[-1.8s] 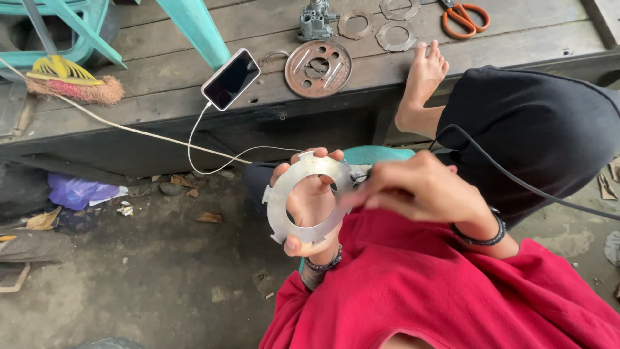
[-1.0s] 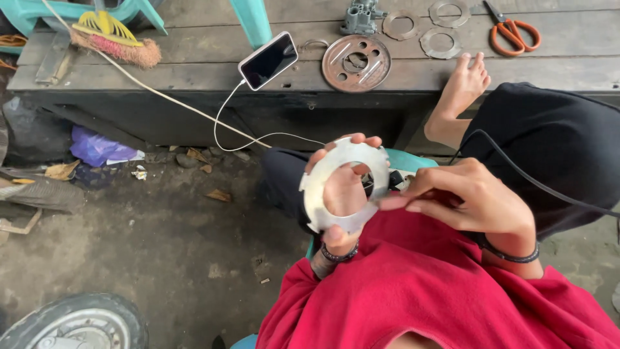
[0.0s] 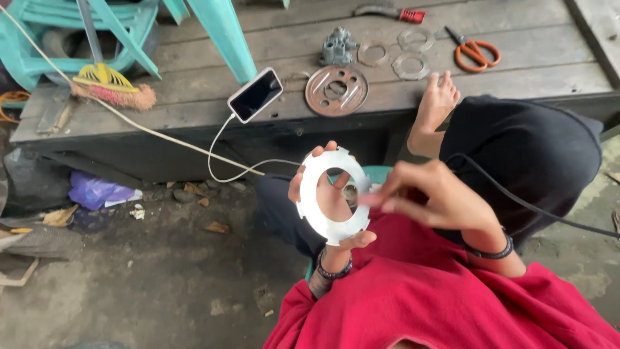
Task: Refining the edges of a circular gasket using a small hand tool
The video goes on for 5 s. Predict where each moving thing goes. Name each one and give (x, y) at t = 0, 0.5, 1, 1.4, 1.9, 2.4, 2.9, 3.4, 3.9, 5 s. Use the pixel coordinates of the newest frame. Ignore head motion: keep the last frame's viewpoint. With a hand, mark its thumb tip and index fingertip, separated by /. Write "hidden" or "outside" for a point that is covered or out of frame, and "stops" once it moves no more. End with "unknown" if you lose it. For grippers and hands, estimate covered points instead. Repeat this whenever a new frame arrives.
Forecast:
silver tabbed metal ring gasket: (334, 196) (332, 193) (331, 197) (335, 192) (339, 199) (339, 196) (341, 200) (344, 201) (338, 198) (371, 187)
pink toothbrush: (392, 197) (392, 201) (394, 205) (386, 218) (412, 179) (391, 204) (404, 180) (404, 179) (398, 175) (391, 180)
left hand: (382, 246)/(299, 178) (378, 244)/(296, 170) (356, 252)/(303, 169) (317, 215)/(319, 156) (317, 230)/(329, 167) (307, 233)/(329, 163) (310, 254)/(328, 169) (316, 244)/(341, 172) (312, 243)/(332, 169) (331, 194)/(383, 154)
right hand: (381, 206)/(378, 201) (380, 208)/(378, 202) (377, 215)/(375, 205) (385, 229)/(380, 221) (403, 187)/(407, 176) (390, 212)/(386, 207) (391, 186)/(393, 176) (393, 185)/(407, 180) (391, 171)/(403, 171) (381, 181)/(393, 178)

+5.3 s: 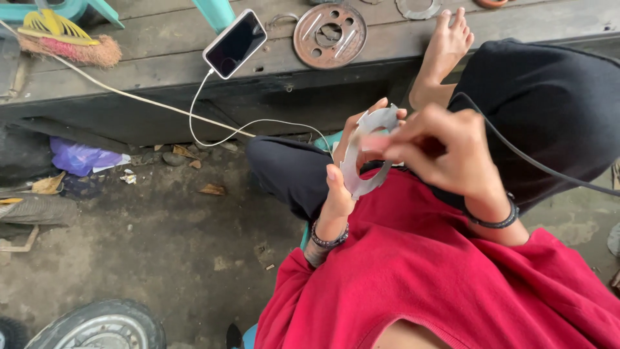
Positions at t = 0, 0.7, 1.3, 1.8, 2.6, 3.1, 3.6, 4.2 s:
silver tabbed metal ring gasket: (371, 152) (374, 162) (389, 169) (393, 169) (392, 175) (400, 167) stops
pink toothbrush: (392, 144) (408, 135) (441, 135) (459, 133) (445, 137) (472, 118) (455, 133) (473, 119)
left hand: (327, 167)/(382, 105) (338, 197)/(392, 121) (369, 181)/(419, 128) (368, 190)/(418, 133) (382, 192)/(415, 138) stops
right hand: (383, 146)/(399, 142) (396, 143)/(409, 127) (406, 162)/(411, 153) (418, 199)/(435, 160) (383, 206)/(412, 169) (405, 175)/(438, 140) (387, 200)/(416, 163) (403, 180)/(437, 142)

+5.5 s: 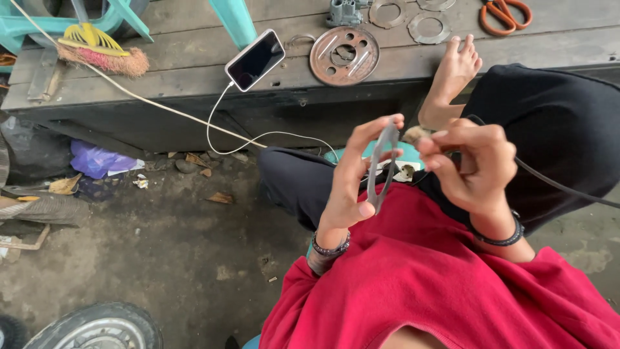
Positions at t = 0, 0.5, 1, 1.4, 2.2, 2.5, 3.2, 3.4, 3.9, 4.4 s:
silver tabbed metal ring gasket: (383, 167) (384, 175) (387, 165) (388, 170) (395, 170) (400, 174) (401, 174) (397, 168) (391, 170) (382, 173)
pink toothbrush: (441, 142) (412, 154) (404, 144) (412, 159) (412, 168) (419, 164) (417, 162) (420, 145) (454, 152) (451, 131)
left hand: (369, 208)/(388, 124) (374, 236)/(390, 128) (390, 210)/(386, 125) (397, 217)/(392, 125) (404, 229)/(394, 125) (413, 231)/(398, 130) (415, 230)/(401, 131) (409, 224)/(396, 124) (404, 234)/(392, 124) (353, 212)/(389, 129)
right hand: (429, 156)/(447, 138) (407, 162)/(404, 143) (411, 146)/(413, 133) (413, 148)/(419, 137) (411, 157)/(417, 142) (421, 150)/(427, 134) (418, 149)/(427, 133) (429, 134)/(417, 123) (466, 138)/(422, 129) (469, 129)/(474, 122)

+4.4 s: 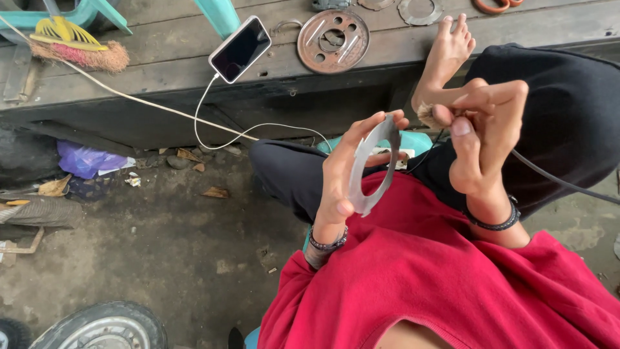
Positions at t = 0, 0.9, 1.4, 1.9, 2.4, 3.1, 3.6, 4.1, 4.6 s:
silver tabbed metal ring gasket: (374, 165) (375, 166) (359, 162) (359, 154) (345, 157) (342, 156) (350, 158) (355, 156) (367, 160)
pink toothbrush: (446, 116) (395, 162) (403, 131) (404, 142) (404, 148) (400, 185) (405, 157) (402, 187) (405, 188)
left hand: (344, 208)/(381, 117) (331, 170)/(391, 132) (327, 199)/(354, 109) (331, 196)/(344, 113) (322, 213)/(320, 120) (326, 214)/(316, 120) (339, 218)/(329, 121) (350, 217)/(337, 120) (366, 226)/(350, 125)
right hand: (464, 114)/(469, 106) (394, 164)/(394, 157) (404, 132)/(406, 120) (403, 140)/(401, 112) (398, 151)/(388, 132) (401, 191)/(391, 176) (404, 163)/(401, 151) (402, 197)/(389, 188) (403, 201)/(394, 186)

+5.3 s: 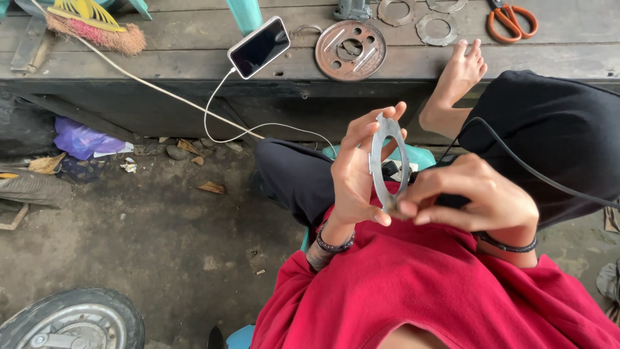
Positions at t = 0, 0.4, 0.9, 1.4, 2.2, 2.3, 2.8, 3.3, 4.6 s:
silver tabbed metal ring gasket: (389, 164) (395, 165) (411, 176) (413, 185) (410, 180) (408, 179) (409, 182) stops
pink toothbrush: (417, 207) (417, 207) (429, 181) (440, 161) (435, 156) (429, 175) (433, 163) (425, 200) (427, 195)
left hand: (385, 226)/(377, 128) (392, 228)/(387, 131) (409, 234)/(417, 138) (411, 235)/(420, 140) (406, 240)/(416, 142) (403, 238)/(414, 140) (401, 244)/(408, 147) (391, 252)/(408, 139) (393, 249)/(419, 141)
right hand: (414, 223)/(406, 206) (413, 221)/(407, 203) (422, 199)/(433, 187) (427, 170)/(435, 165) (426, 161)/(432, 145) (418, 182)/(418, 169) (423, 172)/(430, 158) (422, 201)/(419, 209) (420, 207)/(421, 202)

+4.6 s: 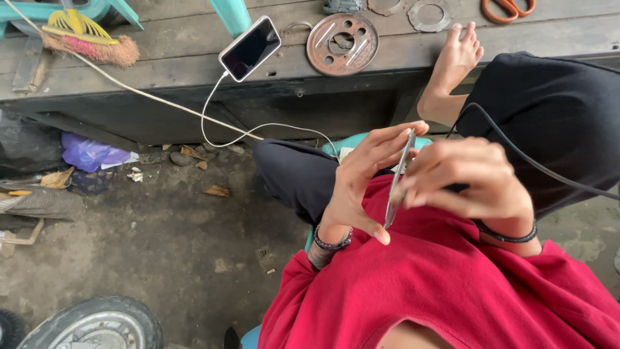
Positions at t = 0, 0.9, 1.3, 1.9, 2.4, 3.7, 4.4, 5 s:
pink toothbrush: (418, 189) (431, 154) (425, 160) (405, 224) (412, 201) (427, 158) (417, 155) (415, 169)
left hand: (385, 247)/(405, 135) (392, 250)/(404, 136) (388, 249)/(402, 138) (385, 252)/(404, 138) (380, 256)/(401, 145) (384, 257)/(401, 148) (388, 236)/(398, 128) (384, 238)/(399, 130)
right hand: (412, 202)/(412, 196) (421, 167)/(426, 157) (418, 178)/(418, 167) (405, 238)/(395, 231) (410, 210)/(406, 206) (420, 167)/(425, 158) (407, 172)/(411, 164) (408, 177)/(413, 179)

